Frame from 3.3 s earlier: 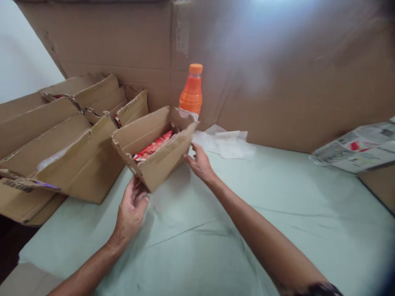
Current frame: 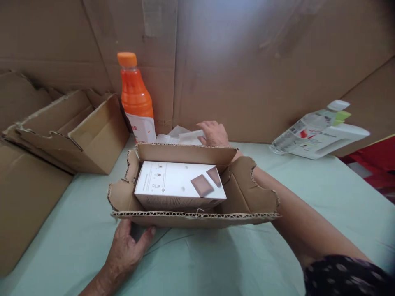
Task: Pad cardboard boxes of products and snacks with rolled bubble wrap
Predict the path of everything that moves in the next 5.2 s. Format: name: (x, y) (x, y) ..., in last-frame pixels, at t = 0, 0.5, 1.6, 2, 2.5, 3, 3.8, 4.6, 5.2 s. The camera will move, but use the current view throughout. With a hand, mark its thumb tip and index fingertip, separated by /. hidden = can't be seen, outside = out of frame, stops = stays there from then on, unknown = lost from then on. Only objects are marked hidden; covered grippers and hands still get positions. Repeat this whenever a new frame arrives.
cardboard box with white product carton: (188, 189) (184, 189) (194, 157) stops
bubble wrap sheet: (193, 136) hidden (252, 230) (247, 222) outside outside (178, 283) (176, 267) outside
left hand: (147, 224)/(141, 209) (149, 222)/(141, 209) (160, 190)/(152, 170) (150, 259)/(154, 237) (149, 269)/(152, 234) (164, 255)/(174, 235) (174, 246)/(185, 228) (160, 291)/(170, 260) outside/(170, 287)
right hand: (200, 137)/(196, 130) (258, 183)/(255, 181) (236, 200)/(231, 184) (245, 191)/(245, 189) outside (199, 254)/(190, 235) (212, 276)/(194, 257) (190, 255)/(189, 238) outside/(182, 292)

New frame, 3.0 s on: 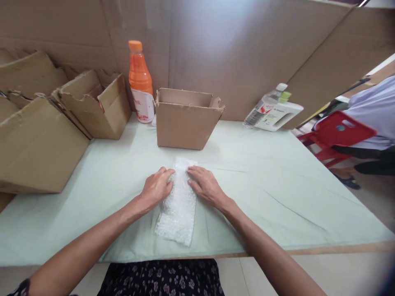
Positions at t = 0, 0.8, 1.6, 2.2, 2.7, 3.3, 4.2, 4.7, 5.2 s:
cardboard box with white product carton: (186, 120) (186, 120) (186, 120) (186, 120) (186, 120) (186, 120) (186, 125) (179, 150) (178, 147)
bubble wrap sheet: (178, 204) (178, 194) (176, 178) (177, 189) (177, 191) (169, 191) (243, 161) (207, 121) hidden
left hand: (168, 181)/(174, 173) (174, 179)/(181, 170) (168, 190)/(173, 177) (167, 198)/(173, 192) (168, 202)/(177, 196) (166, 190)/(156, 176) (168, 124)/(176, 126) (146, 164)/(159, 164) (150, 161)/(161, 159)
right hand: (191, 179)/(185, 171) (199, 189)/(187, 181) (185, 181)/(184, 174) (185, 199)/(180, 193) (189, 200)/(182, 194) (181, 190)/(176, 189) (240, 163)/(237, 160) (213, 121)/(213, 130) unknown

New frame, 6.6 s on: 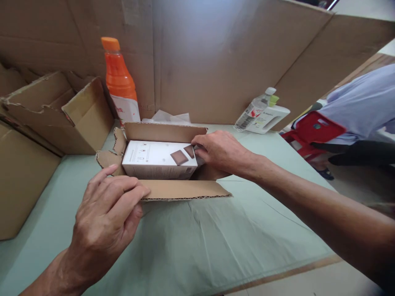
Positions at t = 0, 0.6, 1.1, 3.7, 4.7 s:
cardboard box with white product carton: (164, 163) (167, 162) (181, 162) (23, 184) (23, 184)
bubble wrap sheet: (199, 156) (201, 154) (204, 145) (77, 118) (159, 124)
left hand: (135, 194)/(148, 191) (122, 195)/(101, 169) (142, 197)/(132, 176) (2, 131)/(21, 141) (90, 94)/(85, 93)
right hand: (201, 148)/(197, 152) (229, 175)/(228, 164) (201, 180)/(204, 177) (81, 155)/(85, 138) (151, 144)/(147, 145)

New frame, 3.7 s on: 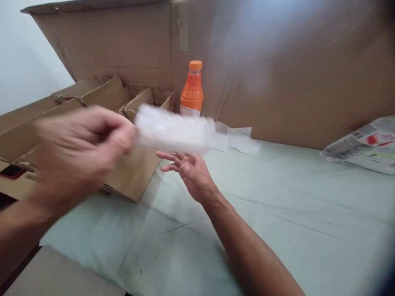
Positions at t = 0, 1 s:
bubble wrap sheet: (173, 132) (217, 137)
left hand: (146, 140)/(146, 146) (166, 108)/(163, 107)
right hand: (171, 161)/(168, 145) (205, 156)/(201, 156)

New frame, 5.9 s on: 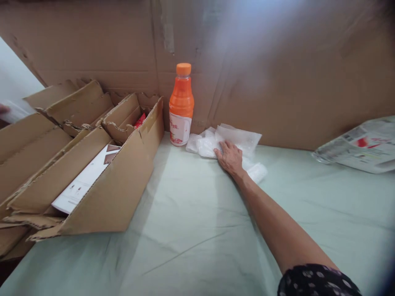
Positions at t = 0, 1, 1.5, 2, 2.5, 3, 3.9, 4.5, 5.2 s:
cardboard box with white product carton: (96, 183) (96, 183) (96, 183) (96, 183) (96, 183) (96, 183) (96, 183) (96, 183) (77, 210)
bubble wrap sheet: hidden hidden hidden (235, 129) (218, 139) (214, 138) hidden hidden hidden
bubble wrap sheet: (254, 171) (254, 171) (254, 171) (254, 171) (243, 165) (248, 101) (219, 138) (213, 139) (213, 139)
right hand: (216, 149)/(218, 143) (214, 143)/(219, 134) (209, 147)/(215, 137) (223, 148)/(222, 140) (262, 186)/(250, 181) (261, 124)/(253, 117) (219, 155)/(209, 143) (169, 158)/(159, 146) (151, 189)/(151, 183)

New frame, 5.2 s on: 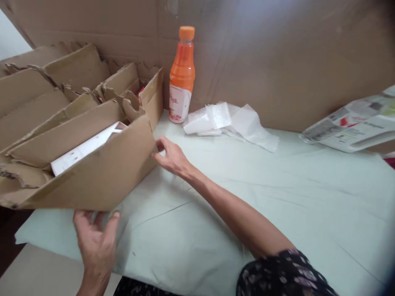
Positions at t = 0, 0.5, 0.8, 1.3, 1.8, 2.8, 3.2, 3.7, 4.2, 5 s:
cardboard box with white product carton: (86, 164) (240, 186) (239, 181) (250, 161) (247, 165) (244, 162) (240, 149) (241, 142) stops
bubble wrap sheet: (210, 118) (210, 118) (210, 118) (210, 118) (190, 123) (171, 183) (171, 183) (171, 180) (185, 210) (179, 215)
left hand: (118, 209)/(91, 197) (190, 217)/(179, 195) (183, 209)/(181, 198) (189, 173)/(194, 166) (184, 133)/(186, 131) (165, 190)/(167, 171) (204, 162)/(202, 144) (154, 200)/(161, 197) (168, 241)/(184, 240) (164, 221)/(163, 203)
right hand: (153, 154)/(152, 150) (276, 232)/(279, 226) (263, 221)/(261, 219) (258, 197)/(259, 198) (257, 199)/(258, 197) (258, 197)/(260, 189) (257, 179)/(257, 172) (255, 209)/(247, 200) (205, 255)/(187, 234) (192, 253)/(183, 236)

